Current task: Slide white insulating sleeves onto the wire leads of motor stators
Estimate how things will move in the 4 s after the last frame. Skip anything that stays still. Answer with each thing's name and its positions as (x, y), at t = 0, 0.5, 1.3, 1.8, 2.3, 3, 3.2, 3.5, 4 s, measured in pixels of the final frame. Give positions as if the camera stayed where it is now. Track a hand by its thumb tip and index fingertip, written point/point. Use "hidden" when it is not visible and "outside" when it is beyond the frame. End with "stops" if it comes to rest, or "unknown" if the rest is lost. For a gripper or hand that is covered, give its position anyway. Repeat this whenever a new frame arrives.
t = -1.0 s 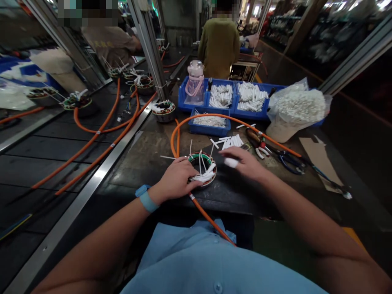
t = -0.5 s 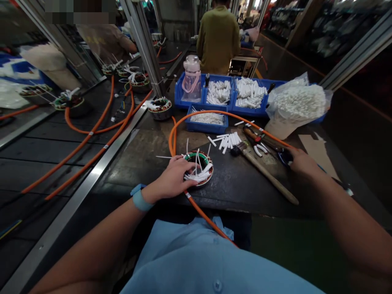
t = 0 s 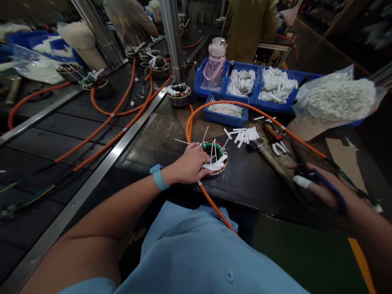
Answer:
motor stator with orange cable: (213, 158) (212, 161) (211, 160) (208, 159) (206, 158) (205, 159) (205, 161) stops
blue-handled scissors: (312, 178) (250, 169) (245, 160) (232, 154) (232, 152) (244, 161) (240, 166) (243, 169) (239, 168)
left hand: (211, 173)/(208, 168) (221, 158)/(219, 157) (226, 144)/(227, 145) (206, 137)/(208, 137) (175, 116)/(178, 112) (200, 155)/(207, 143) (211, 161)/(213, 160) (210, 156)/(208, 159) (200, 147)/(201, 149)
right hand: (297, 179)/(291, 168) (250, 167)/(244, 163) (247, 160)/(242, 153) (234, 152)/(230, 147) (237, 151)/(231, 146) (251, 160)/(242, 156) (249, 166)/(239, 161) (248, 167)/(240, 164) (244, 169)/(238, 165)

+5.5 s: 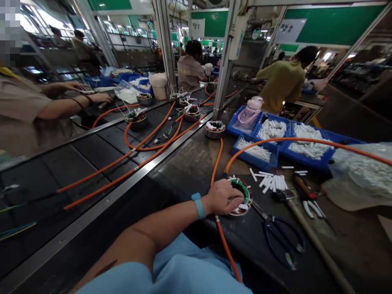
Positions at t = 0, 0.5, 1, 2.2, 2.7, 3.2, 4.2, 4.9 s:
motor stator with orange cable: (237, 197) (233, 200) (234, 204) (190, 155) (207, 165) (226, 176) (239, 191) (236, 192)
red marker pen: hidden hidden hidden hidden hidden hidden (320, 193) (289, 205)
left hand: (243, 199)/(243, 201) outside/(314, 252) (248, 202)/(246, 191) (162, 149)/(184, 138) unknown

